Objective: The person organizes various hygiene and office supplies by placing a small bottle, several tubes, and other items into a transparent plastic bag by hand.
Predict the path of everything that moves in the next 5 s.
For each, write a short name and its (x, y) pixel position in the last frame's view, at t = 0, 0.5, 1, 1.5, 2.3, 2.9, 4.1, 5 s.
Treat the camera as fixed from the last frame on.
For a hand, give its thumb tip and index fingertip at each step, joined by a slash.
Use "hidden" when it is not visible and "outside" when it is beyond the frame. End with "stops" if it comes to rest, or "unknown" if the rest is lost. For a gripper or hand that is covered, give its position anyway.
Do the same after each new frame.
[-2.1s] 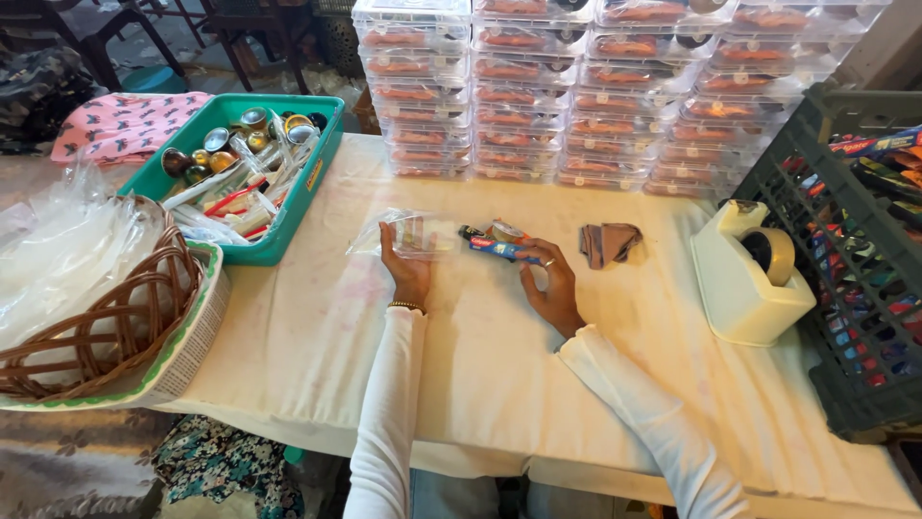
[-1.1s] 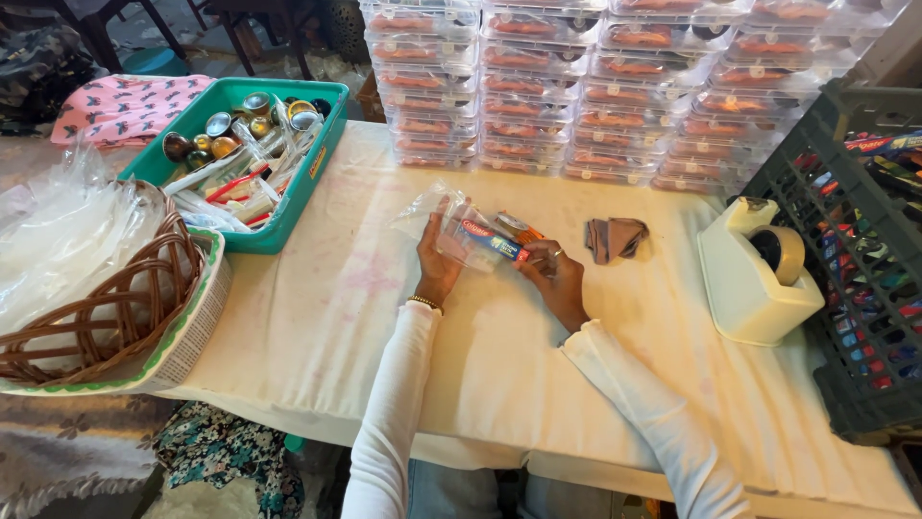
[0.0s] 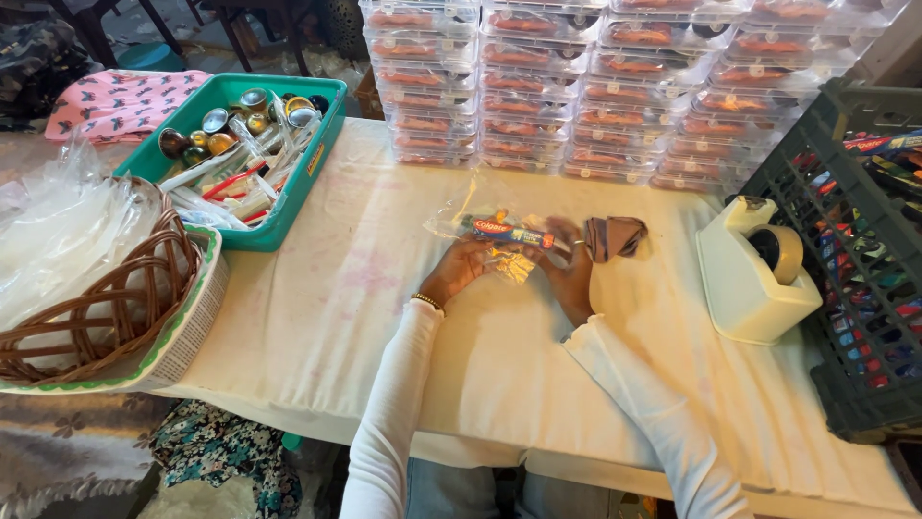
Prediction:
transparent plastic bag: (487, 236) (495, 246) (496, 257) (509, 259) (501, 253) (505, 249) (509, 261) (451, 201)
small Colgate toothpaste box: (513, 232) (518, 239) (513, 238) (519, 235) (498, 232) (506, 228) (504, 230) (421, 192)
left hand: (489, 241)/(500, 223) (497, 267)/(504, 238) (414, 201)/(469, 196) (494, 262)/(499, 228) (473, 233)/(478, 230) (475, 227)/(488, 233) (487, 233)/(493, 234) (406, 207)/(422, 202)
right hand: (530, 252)/(556, 224) (524, 255)/(548, 221) (534, 253)/(541, 234) (530, 247)/(554, 231) (522, 252)/(538, 230) (533, 248)/(545, 232) (539, 246)/(548, 233) (517, 258)/(525, 248)

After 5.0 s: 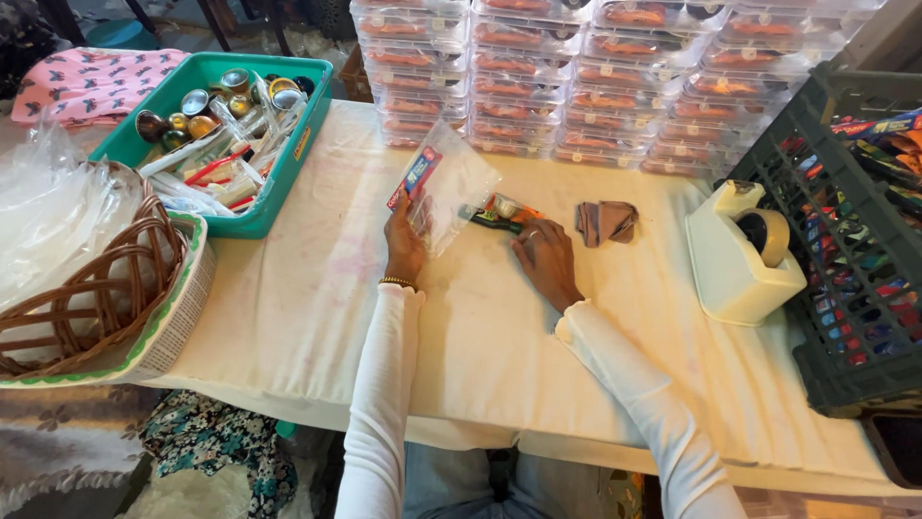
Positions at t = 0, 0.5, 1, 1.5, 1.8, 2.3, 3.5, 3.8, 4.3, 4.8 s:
transparent plastic bag: (445, 187) (448, 191) (453, 206) (474, 224) (475, 224) (488, 236) (488, 229) (469, 211) (454, 196) (454, 200)
small Colgate toothpaste box: (413, 177) (421, 178) (431, 182) (454, 196) (455, 195) (476, 207) (474, 196) (452, 185) (430, 177) (432, 178)
small dark green bottle: (493, 219) (504, 229) (563, 195) (543, 196) (527, 214) (505, 226) (473, 213) (458, 200) (443, 190) (441, 193)
left hand: (399, 193)/(415, 188) (406, 192)/(417, 190) (416, 192)/(422, 193) (439, 200)/(444, 202) (440, 200)/(444, 201) (459, 209)/(464, 212) (463, 216)/(463, 206) (446, 208)/(444, 202) (430, 203)/(425, 192) (441, 210)/(429, 192)
right hand: (513, 245)/(520, 235) (515, 248)/(528, 234) (568, 221)/(578, 213) (559, 225)/(567, 216) (551, 229)/(557, 220) (539, 234)/(540, 217) (544, 234)/(541, 216) (527, 243)/(524, 222) (518, 248)/(521, 227) (511, 254)/(507, 231)

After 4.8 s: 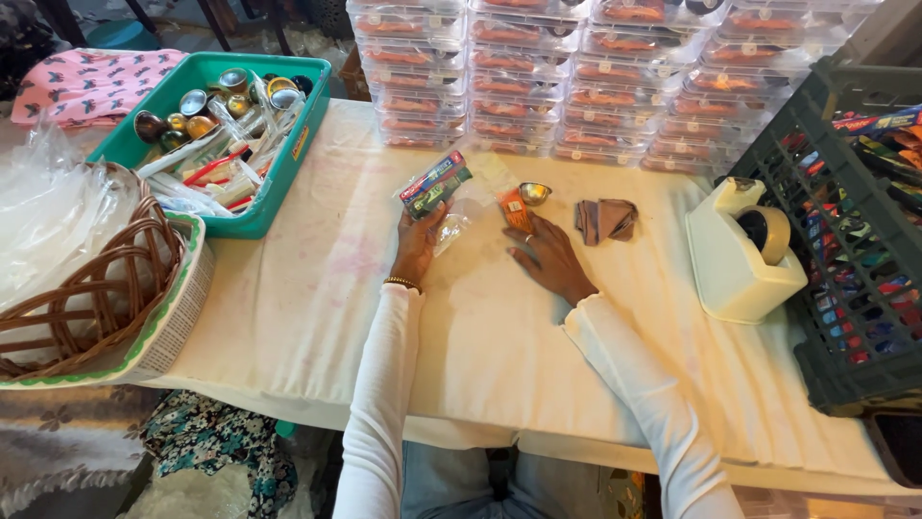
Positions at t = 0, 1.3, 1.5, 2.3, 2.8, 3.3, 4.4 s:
transparent plastic bag: (452, 198) (471, 223) stops
small Colgate toothpaste box: (431, 176) (469, 199) (468, 204) stops
small dark green bottle: (439, 190) (467, 215) (467, 218) stops
orange soap packet: (514, 211) (532, 231) (527, 235) (502, 245) (475, 243) (460, 239) (454, 238)
left hand: (440, 207)/(427, 190) (465, 226)/(449, 201) (468, 231)/(443, 201) (441, 211)/(425, 196) (422, 201)/(417, 193) (425, 200)/(420, 195) (437, 203)/(432, 194)
right hand: (510, 252)/(506, 229) (547, 225)/(541, 219) (539, 229)/(533, 223) (525, 240)/(527, 225) (523, 256)/(509, 244) (523, 260)/(491, 246) (514, 242)/(502, 234)

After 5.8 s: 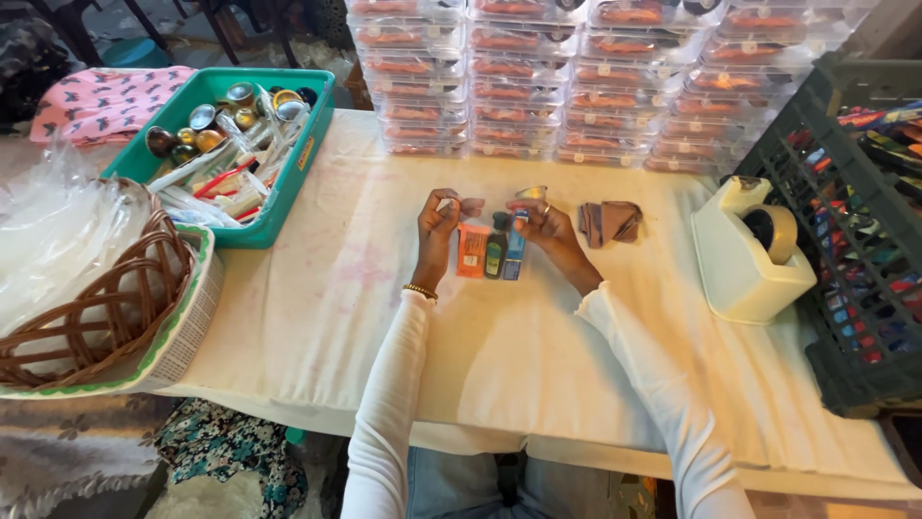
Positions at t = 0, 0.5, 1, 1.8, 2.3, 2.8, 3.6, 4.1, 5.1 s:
transparent plastic bag: (491, 242) (496, 218) (494, 214) (496, 224) stops
small Colgate toothpaste box: (516, 248) (521, 220) (515, 219) (518, 227) stops
small dark green bottle: (496, 248) (502, 222) (496, 221) (499, 229) stops
orange soap packet: (473, 249) (480, 230) stops
right hand: (516, 225)/(510, 201) (523, 207)/(522, 182) (537, 197)/(538, 185) (544, 201)/(542, 194) (542, 202)/(538, 184) (527, 202)/(529, 193) (535, 205)/(526, 202) (537, 207)/(524, 202) (516, 225)/(520, 194)

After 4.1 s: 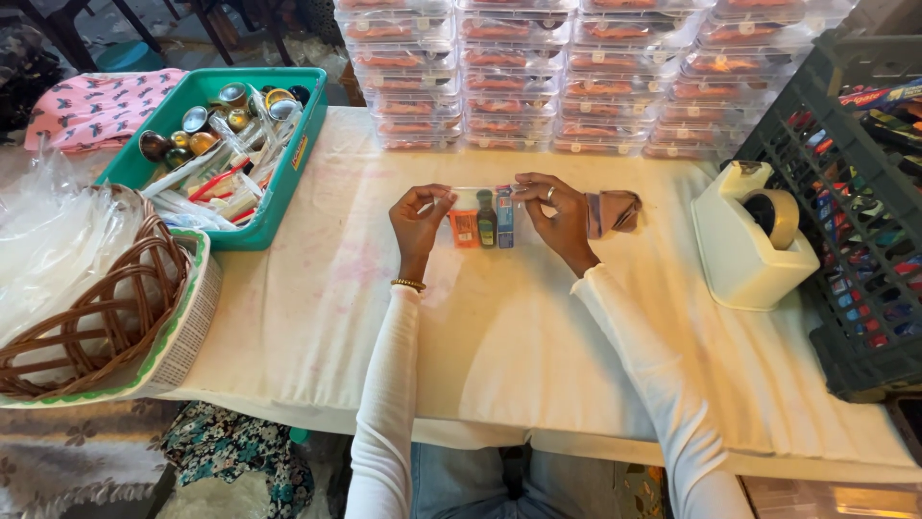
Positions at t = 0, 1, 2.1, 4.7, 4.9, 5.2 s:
orange soap packet: (464, 228) (466, 226) (458, 207) stops
left hand: (450, 195)/(444, 193) (452, 197)/(449, 185) (438, 232)/(449, 233) (515, 268)/(512, 223) (516, 264)/(515, 221) (514, 252)/(499, 201)
right hand: (529, 197)/(515, 191) (508, 216)/(511, 184) (524, 239)/(513, 228) unknown

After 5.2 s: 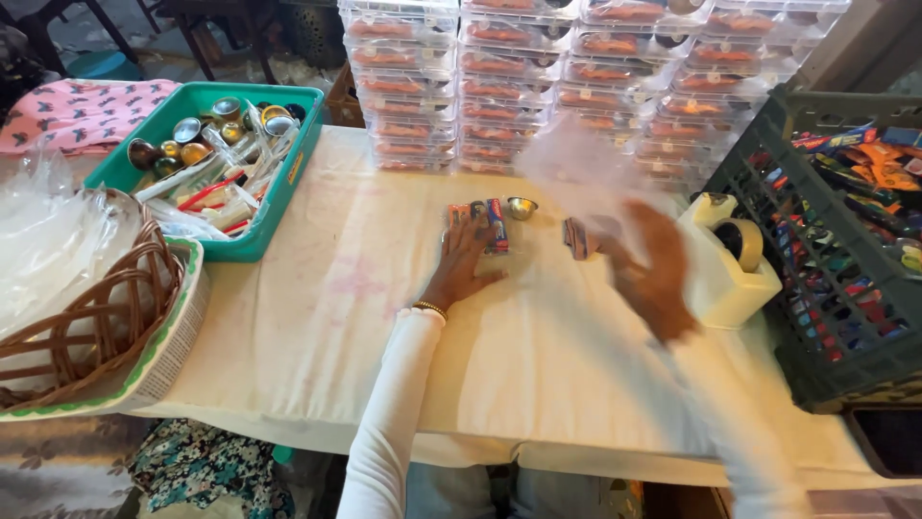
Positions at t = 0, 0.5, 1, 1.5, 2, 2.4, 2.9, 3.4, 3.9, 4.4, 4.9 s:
clear hinged plastic box: (583, 176) (497, 218) (504, 190) (475, 216) (486, 217) (485, 217) (495, 213) (533, 207) (525, 209) (558, 163) (520, 210)
left hand: (504, 271)/(492, 223) (472, 232)/(445, 199) (478, 234)/(445, 192) (429, 211)/(419, 190) (466, 238)/(430, 191) (452, 230)/(427, 192) (458, 248)/(438, 188) (452, 217)/(443, 204) (589, 328)/(604, 328) (547, 296)/(561, 294) (460, 203)/(438, 180)
right hand: (597, 236)/(599, 225) (533, 236)/(535, 229) (499, 252)/(512, 242) (512, 246)/(524, 218) (518, 241)/(536, 219) (523, 237)/(546, 210) (545, 227)/(558, 189) (584, 200)/(566, 214) (558, 198)/(554, 211) (595, 183)/(578, 192) (563, 197)/(556, 199)

